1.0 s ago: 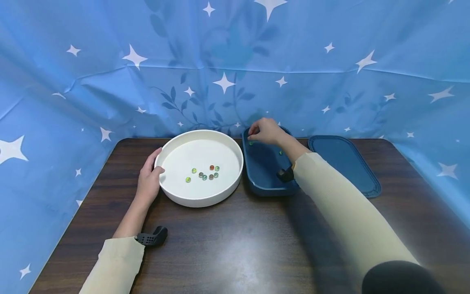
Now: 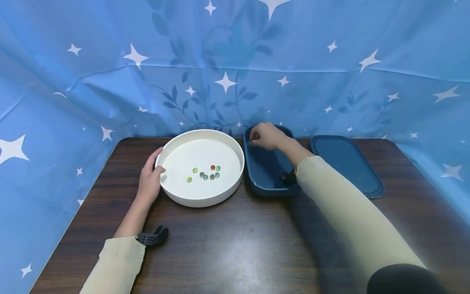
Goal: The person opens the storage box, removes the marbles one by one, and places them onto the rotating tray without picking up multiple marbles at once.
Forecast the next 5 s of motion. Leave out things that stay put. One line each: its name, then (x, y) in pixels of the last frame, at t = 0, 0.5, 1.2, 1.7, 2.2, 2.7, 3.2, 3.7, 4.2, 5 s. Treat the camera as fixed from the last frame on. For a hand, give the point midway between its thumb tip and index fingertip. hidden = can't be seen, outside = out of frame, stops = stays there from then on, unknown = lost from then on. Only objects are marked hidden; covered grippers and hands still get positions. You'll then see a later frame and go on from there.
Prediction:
green glass marble: (251, 144) (235, 143) (217, 157) (216, 169) (215, 173) (210, 176) stops
right hand: (254, 143) (237, 144) (220, 160) (221, 170) (220, 175) (220, 171) (238, 149) (253, 147) (252, 158) (251, 152)

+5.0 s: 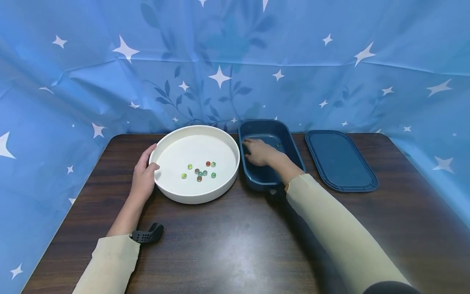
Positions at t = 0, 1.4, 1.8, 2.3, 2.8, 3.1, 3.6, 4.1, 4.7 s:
clear greenish glass marble: (278, 146) hidden hidden hidden hidden hidden (236, 146) (225, 148) (214, 162)
right hand: (247, 148) (269, 152) (263, 153) (259, 155) (258, 154) (255, 152) (238, 148) (229, 150) (218, 162)

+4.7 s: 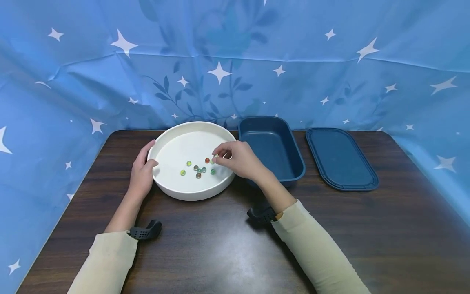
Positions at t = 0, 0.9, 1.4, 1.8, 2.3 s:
clear greenish glass marble: (213, 159) (211, 170) (211, 171) (211, 170) hidden
right hand: (217, 159) (214, 170) stops

